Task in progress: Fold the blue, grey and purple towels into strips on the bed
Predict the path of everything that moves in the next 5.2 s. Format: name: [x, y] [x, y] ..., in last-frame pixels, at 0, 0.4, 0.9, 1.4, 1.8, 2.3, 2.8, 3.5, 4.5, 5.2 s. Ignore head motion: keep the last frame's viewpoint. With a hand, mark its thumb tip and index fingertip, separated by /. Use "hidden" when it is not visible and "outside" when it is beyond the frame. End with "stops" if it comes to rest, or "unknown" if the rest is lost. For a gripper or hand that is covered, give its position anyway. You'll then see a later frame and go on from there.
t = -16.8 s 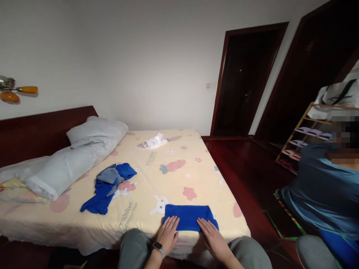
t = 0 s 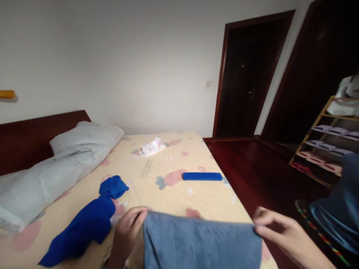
grey towel: [201, 245] [190, 223] [190, 226] [189, 226] [191, 231] stops
left hand: [145, 212]/[146, 211] [165, 184]/[166, 185] [167, 212]/[166, 212] unknown
right hand: [244, 214]/[247, 219] [208, 184]/[208, 186] [218, 217]/[219, 222] [231, 258]/[234, 264] [237, 268]/[231, 262] outside/[228, 267] outside/[225, 266] outside [229, 263]/[229, 262] [229, 263]/[231, 263]

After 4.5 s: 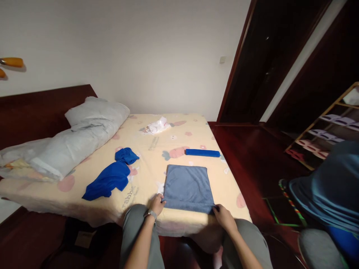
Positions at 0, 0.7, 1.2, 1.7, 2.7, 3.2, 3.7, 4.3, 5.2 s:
left hand: [164, 202]/[164, 199] [163, 202]/[163, 202] [163, 202]/[163, 203] [183, 214]/[186, 204] [170, 211]/[175, 202] [164, 206]/[169, 205] [162, 205]/[165, 200] [166, 201]/[165, 199] [168, 196]/[164, 202]
right hand: [214, 207]/[214, 207] [215, 207]/[216, 208] [216, 207]/[217, 209] [206, 209]/[202, 203] [216, 215]/[209, 203] [218, 212]/[209, 205] [216, 208]/[212, 202] [216, 203]/[214, 203] [216, 204]/[214, 204]

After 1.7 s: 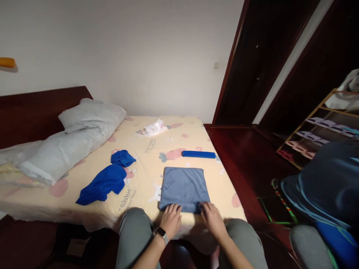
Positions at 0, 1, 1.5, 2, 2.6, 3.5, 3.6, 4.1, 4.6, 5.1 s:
left hand: [180, 215]/[184, 206] [168, 213]/[172, 204] [161, 208]/[166, 207] [160, 207]/[162, 202] [163, 204]/[162, 201] [166, 198]/[161, 204] [166, 197]/[161, 203] [165, 198]/[160, 205] [172, 206]/[175, 203] [178, 214]/[177, 200]
right hand: [203, 210]/[199, 204] [213, 216]/[206, 204] [215, 213]/[206, 206] [213, 209]/[209, 203] [213, 204]/[211, 204] [213, 205]/[210, 205] [213, 204]/[211, 205] [213, 203]/[213, 207] [208, 206]/[206, 202] [199, 214]/[199, 202]

